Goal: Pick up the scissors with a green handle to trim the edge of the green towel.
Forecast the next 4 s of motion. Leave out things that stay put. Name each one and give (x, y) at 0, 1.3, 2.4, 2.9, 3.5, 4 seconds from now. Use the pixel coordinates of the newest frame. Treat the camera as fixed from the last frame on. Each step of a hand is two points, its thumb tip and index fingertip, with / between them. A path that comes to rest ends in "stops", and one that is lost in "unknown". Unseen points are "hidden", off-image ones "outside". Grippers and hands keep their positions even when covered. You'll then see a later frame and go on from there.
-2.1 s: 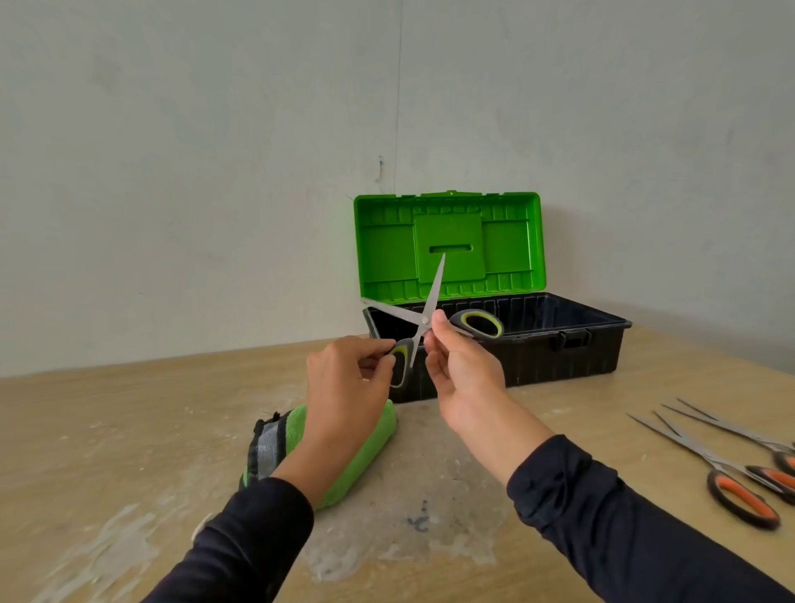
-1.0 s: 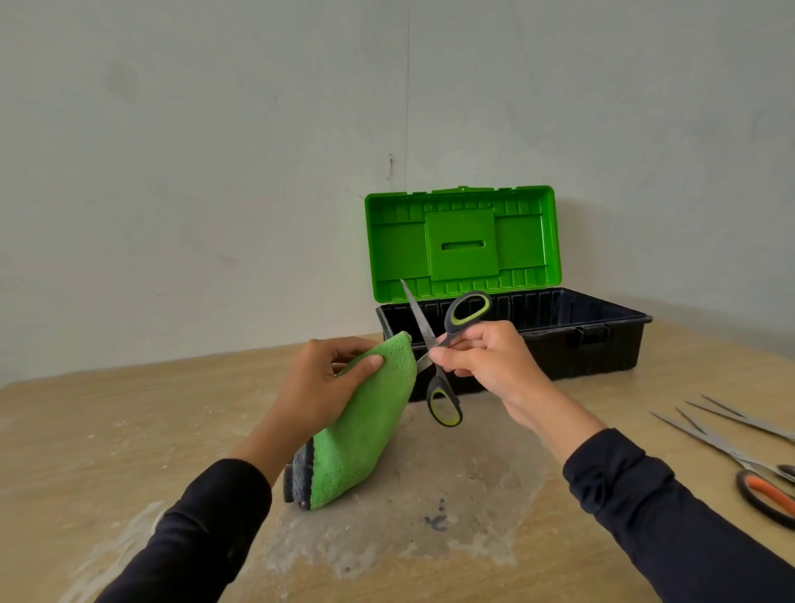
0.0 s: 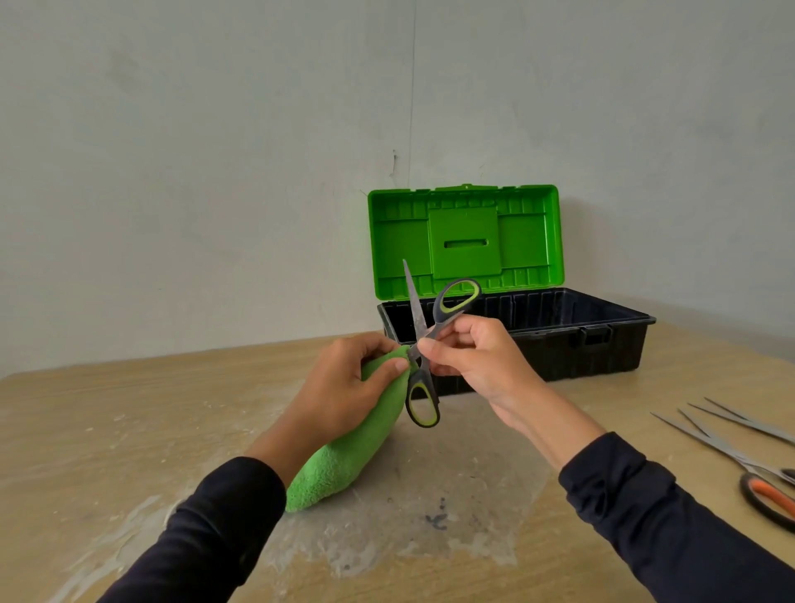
green-handled scissors: (421, 343) (415, 349) (446, 359) (467, 360) (448, 372) (445, 366)
green towel: (352, 435) (352, 436) (334, 418) (343, 424) (352, 437) (357, 444)
left hand: (406, 357)/(408, 361) (417, 362)/(410, 359) (362, 324)/(357, 313) (375, 332)/(370, 320) (402, 349)/(402, 341) (414, 358)/(419, 356)
right hand: (417, 346)/(421, 343) (411, 353)/(417, 349) (440, 354)/(443, 355) (458, 359)/(468, 355) (443, 371)/(450, 366) (434, 363)/(441, 358)

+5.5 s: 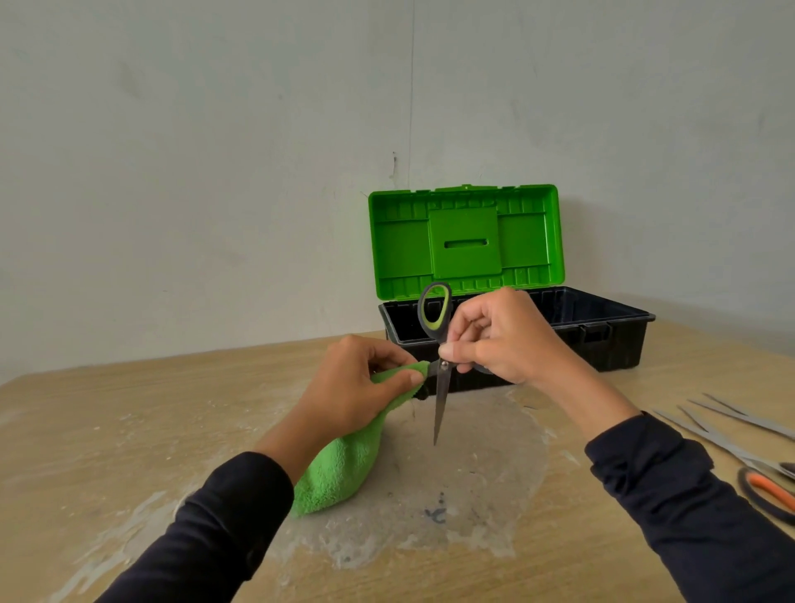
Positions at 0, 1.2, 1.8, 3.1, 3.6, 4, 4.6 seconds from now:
green-handled scissors: (445, 366) (456, 344) (442, 328) (413, 343) (456, 321) (440, 352) (423, 355)
green towel: (345, 445) (344, 438) (340, 430) (360, 433) (348, 423) (349, 417) (364, 439)
left hand: (419, 374)/(421, 373) (395, 350)/(394, 353) (382, 338)/(389, 343) (407, 351)/(400, 350) (365, 336)/(360, 339) (360, 316)/(359, 311) (418, 356)/(417, 348)
right hand: (438, 351)/(450, 352) (466, 326)/(465, 327) (443, 334)/(439, 323) (415, 348)/(417, 341) (452, 319)/(451, 317) (433, 342)/(438, 353) (419, 357)/(423, 354)

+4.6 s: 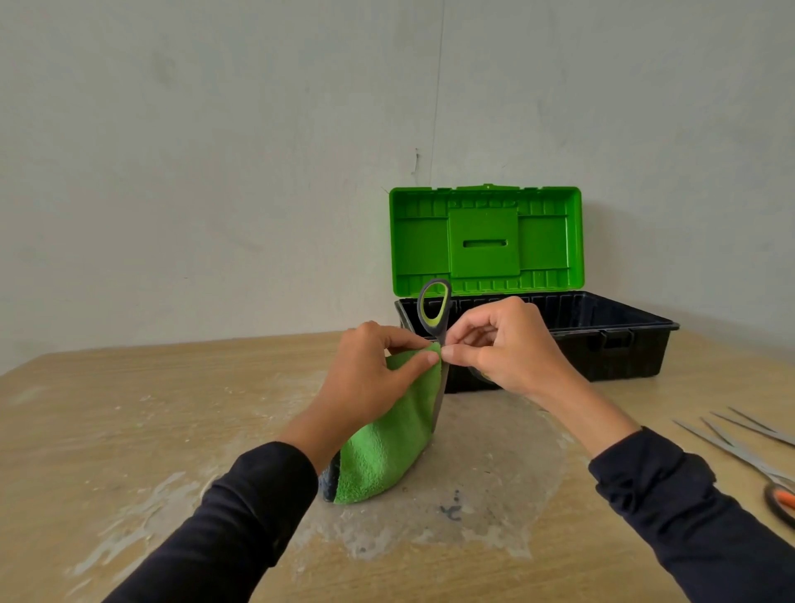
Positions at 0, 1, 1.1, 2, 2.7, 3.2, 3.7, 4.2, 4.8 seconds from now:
green-handled scissors: (443, 352) (447, 353) (454, 350) (482, 308) (444, 312) (447, 311) (419, 293) (479, 289) (551, 298)
green towel: (383, 431) (382, 434) (380, 433) (367, 431) stops
left hand: (438, 352)/(437, 345) (437, 351)/(440, 344) (432, 350)/(435, 342) (375, 361)/(386, 346) (422, 344)/(427, 339) (423, 340)/(428, 329) (405, 328)/(405, 316) (433, 393)/(439, 381) (541, 402)/(546, 383)
right hand: (438, 354)/(443, 351) (445, 352)/(453, 349) (451, 349)/(459, 346) (486, 301)/(484, 301) (457, 310)/(488, 303) (466, 308)/(504, 299) (415, 348)/(444, 319) (492, 329)/(503, 328) (597, 294)/(575, 293)

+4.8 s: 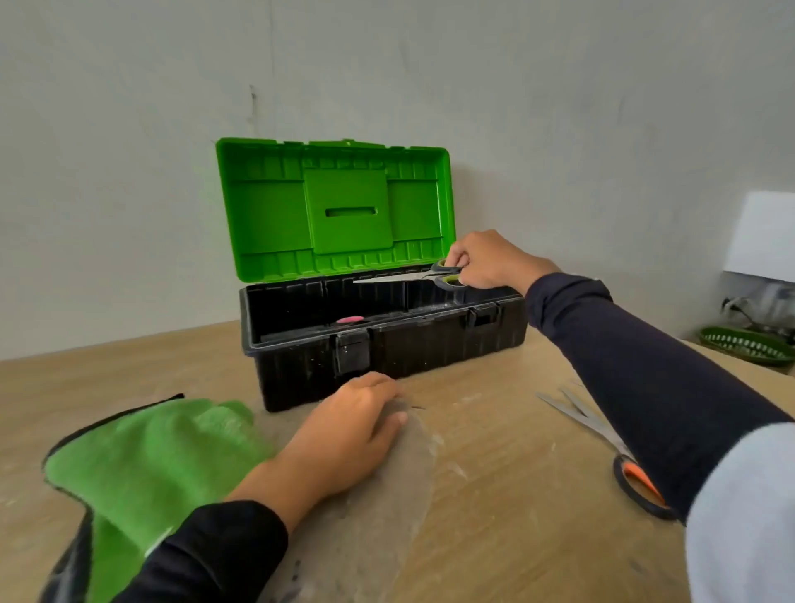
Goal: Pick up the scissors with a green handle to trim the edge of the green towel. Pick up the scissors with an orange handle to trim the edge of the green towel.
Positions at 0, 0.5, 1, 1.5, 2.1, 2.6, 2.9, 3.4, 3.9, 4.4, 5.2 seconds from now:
green-handled scissors: (422, 275) (424, 308) (421, 315) (443, 307) hidden hidden hidden hidden hidden hidden hidden
green towel: (143, 491) (143, 491) (143, 491) (143, 491) (143, 491) (143, 491) (143, 491) (143, 491) (143, 491) (143, 491) (180, 511)
orange-handled scissors: (610, 434) (610, 434) (610, 434) (610, 434) (596, 429) (589, 430) (553, 409) (457, 345) (429, 320) (399, 302) (313, 356)
left hand: (410, 405)/(416, 378) (413, 405)/(419, 375) (413, 406)/(419, 376) (422, 404)/(420, 390) (472, 455)/(465, 426) (474, 455)/(467, 424) (475, 451)/(470, 422) (448, 398)/(452, 380) (394, 357)/(393, 342) (374, 345)/(369, 326) (203, 419)/(195, 401)
right hand: (466, 268)/(446, 267) (462, 297)/(446, 298) (443, 301)/(434, 304) (472, 273)/(458, 277) (598, 418)/(568, 420) (595, 444)/(577, 407) (560, 424)/(547, 395) (461, 350)/(479, 335) (455, 301)/(442, 307) (411, 301)/(412, 310) (304, 352)/(312, 351)

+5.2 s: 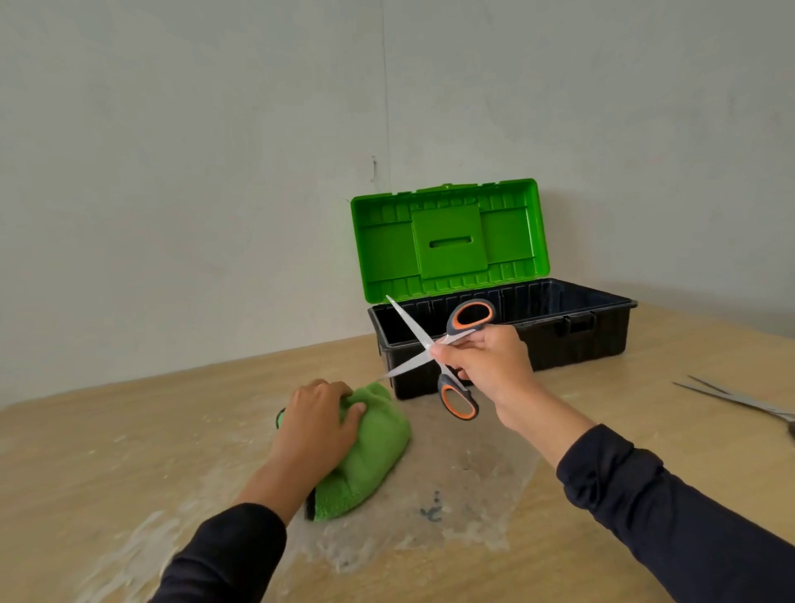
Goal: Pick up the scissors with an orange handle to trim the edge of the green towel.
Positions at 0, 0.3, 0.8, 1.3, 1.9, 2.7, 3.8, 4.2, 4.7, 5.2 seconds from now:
green towel: (353, 453) (362, 426) (384, 415) (376, 431) (375, 434) (376, 435) (382, 423) (393, 442) (381, 441) (377, 441)
orange-handled scissors: (435, 351) (444, 338) (437, 334) (405, 360) (418, 350) (417, 351) (465, 354) (427, 367) (437, 369) (439, 366)
left hand: (363, 392)/(354, 383) (353, 368)/(357, 356) (381, 349)/(386, 330) (399, 369)/(404, 375) (393, 376)/(394, 374) (394, 370)/(396, 373) (387, 353)/(386, 336) (427, 378)/(421, 369) (417, 376)/(412, 370) (406, 371)/(403, 373)
right hand: (430, 346)/(436, 345) (442, 333)/(444, 335) (432, 326)/(436, 329) (406, 363)/(407, 357) (415, 351)/(417, 342) (419, 345)/(419, 343) (451, 335)/(471, 351) (422, 361)/(429, 369) (423, 353)/(435, 364) (428, 346)/(442, 358)

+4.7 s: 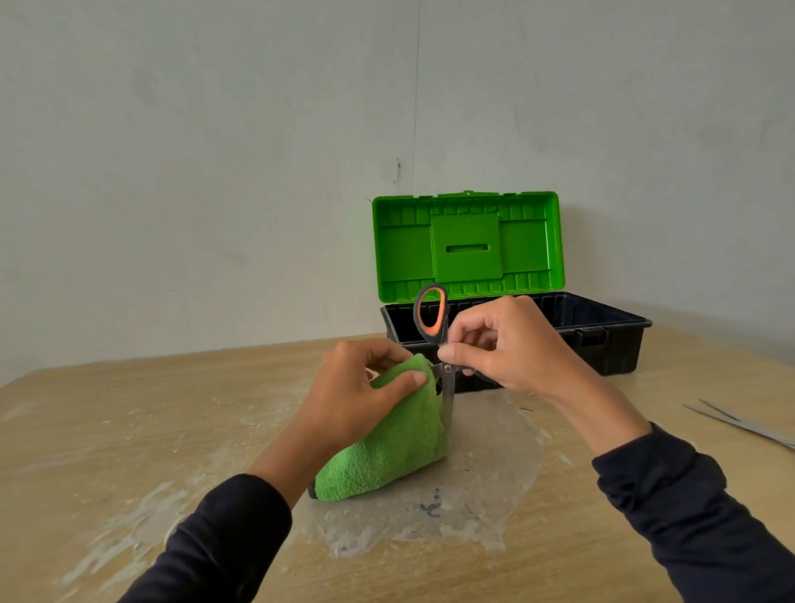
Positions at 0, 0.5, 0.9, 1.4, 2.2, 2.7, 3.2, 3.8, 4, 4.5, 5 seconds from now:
orange-handled scissors: (447, 367) (449, 363) (437, 371) (464, 358) (451, 352) (451, 346) (418, 356) (419, 358) (443, 339) (485, 343) (485, 363)
left hand: (426, 373)/(422, 367) (416, 367)/(413, 370) (428, 377)/(424, 380) (418, 371)/(411, 374) (381, 354)/(387, 355) (391, 359)/(394, 361) (415, 362)/(413, 368) (415, 374)/(410, 365) (406, 364)/(399, 355) (396, 359)/(382, 346) (426, 371)/(423, 364)
right hand: (435, 351)/(445, 362) (440, 344)/(452, 357) (426, 360)/(438, 371) (455, 341)/(467, 350) (481, 301)/(466, 332) (455, 350)/(454, 336) (422, 365)/(423, 350) (424, 361)/(425, 347) (445, 339)/(444, 326) (476, 335)/(473, 332) (468, 357)/(469, 354)

